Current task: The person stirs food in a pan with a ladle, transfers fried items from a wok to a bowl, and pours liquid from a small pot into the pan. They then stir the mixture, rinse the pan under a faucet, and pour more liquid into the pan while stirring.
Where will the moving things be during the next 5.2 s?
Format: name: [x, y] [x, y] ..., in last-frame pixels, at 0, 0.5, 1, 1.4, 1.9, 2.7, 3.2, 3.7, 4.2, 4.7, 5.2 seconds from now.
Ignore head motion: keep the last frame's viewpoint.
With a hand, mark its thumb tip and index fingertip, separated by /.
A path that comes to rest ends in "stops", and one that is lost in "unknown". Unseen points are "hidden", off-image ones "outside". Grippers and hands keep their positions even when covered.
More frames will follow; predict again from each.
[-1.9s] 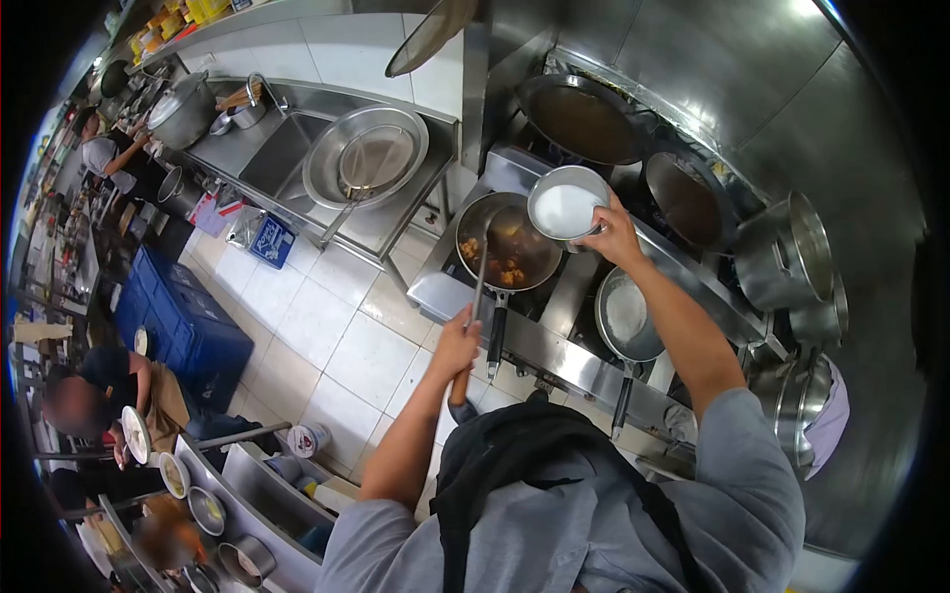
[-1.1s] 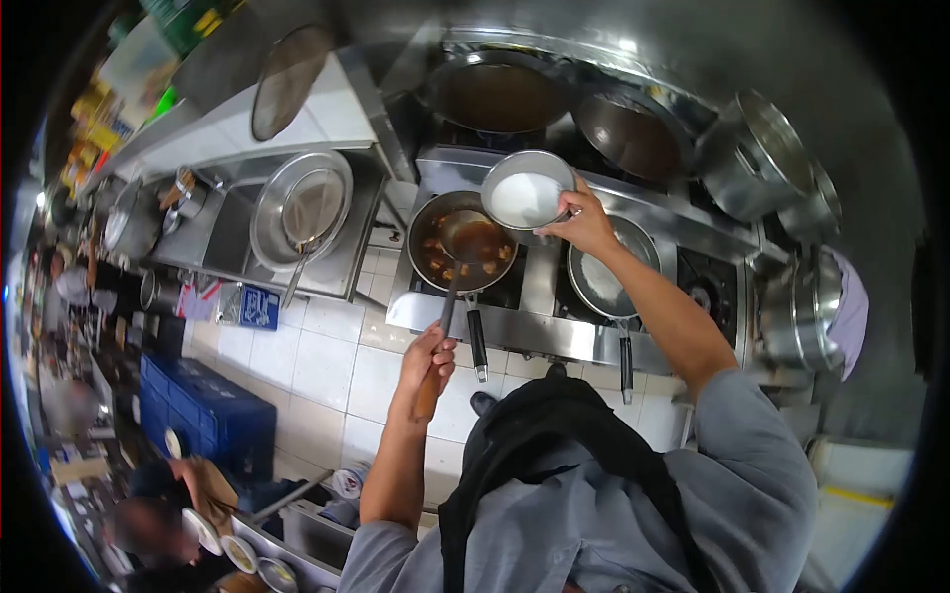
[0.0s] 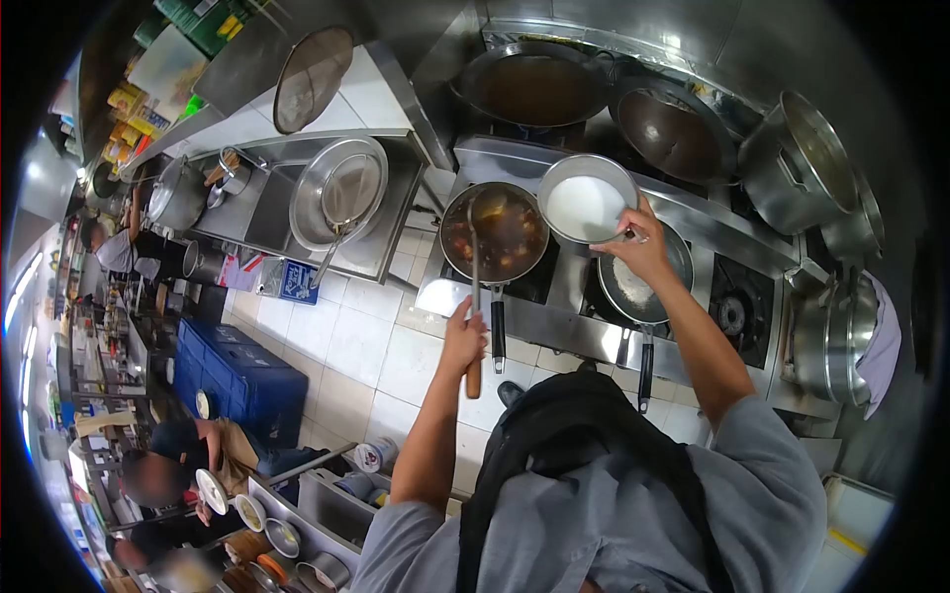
metal ladle with wooden handle: [475, 289] [471, 290] [468, 284] [471, 306] [491, 292] [493, 302] [477, 300] [472, 300] [466, 303] [463, 302] [459, 296]
small steel pot of white liquid: [588, 200] [643, 249] [717, 319] [779, 393] [796, 397] [727, 313] [586, 212] [532, 188] [516, 190] stops
left hand: [479, 316]/[473, 299] [476, 320]/[467, 300] [469, 320]/[462, 299] [463, 348]/[463, 320] [480, 309]/[482, 313] [491, 335]/[482, 316] [473, 339]/[469, 319] [469, 338]/[468, 317] [461, 336]/[460, 318] [459, 339]/[457, 319] [453, 343]/[453, 324]
right hand: [597, 248]/[625, 235] [642, 302]/[669, 295] [705, 365]/[724, 374] [752, 428]/[769, 436] [781, 428]/[793, 438] [721, 360]/[746, 360] [600, 259]/[625, 247] [550, 228]/[570, 207] [538, 224]/[554, 203] stops

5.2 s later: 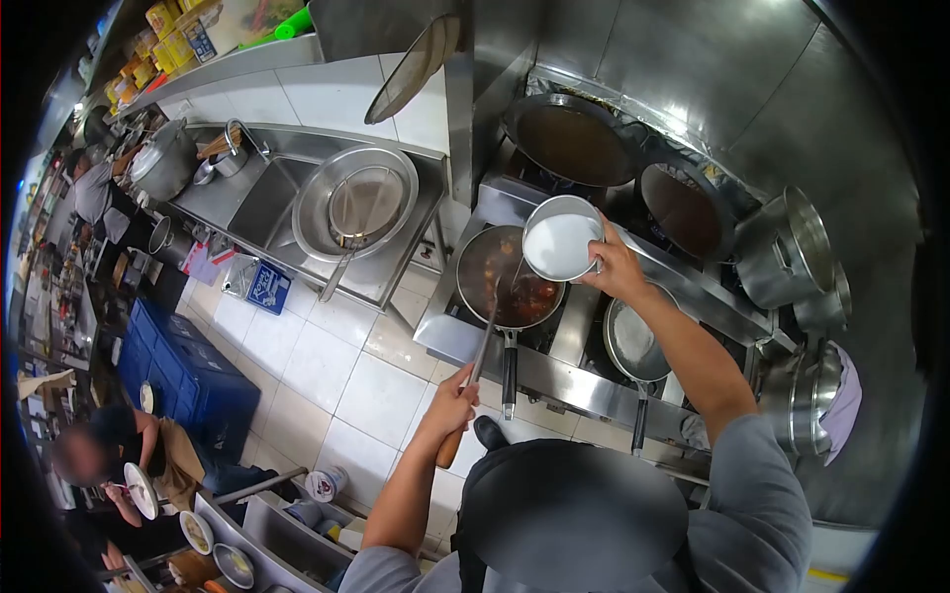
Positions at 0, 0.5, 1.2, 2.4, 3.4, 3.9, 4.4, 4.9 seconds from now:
metal ladle with wooden handle: [487, 338] [482, 344] [505, 330] [532, 347] [484, 305] [508, 350] [481, 348] [507, 349]
small steel pot of white liquid: [564, 239] [567, 242] [584, 250] [766, 425] [746, 418] [698, 369] [642, 306] [727, 364]
left hand: [478, 386]/[474, 366] [477, 386]/[473, 366] [507, 365]/[496, 347] [524, 378]/[511, 357] [460, 344]/[463, 314] [487, 365]/[487, 368] [477, 388]/[468, 365] [482, 384]/[488, 370]
right hand: [579, 279]/[600, 261] [581, 283]/[602, 266] [591, 290]/[612, 279] [754, 459]/[766, 462] [735, 456]/[750, 458] [693, 410]/[712, 408] [641, 357]/[667, 350] [706, 409]/[725, 409]

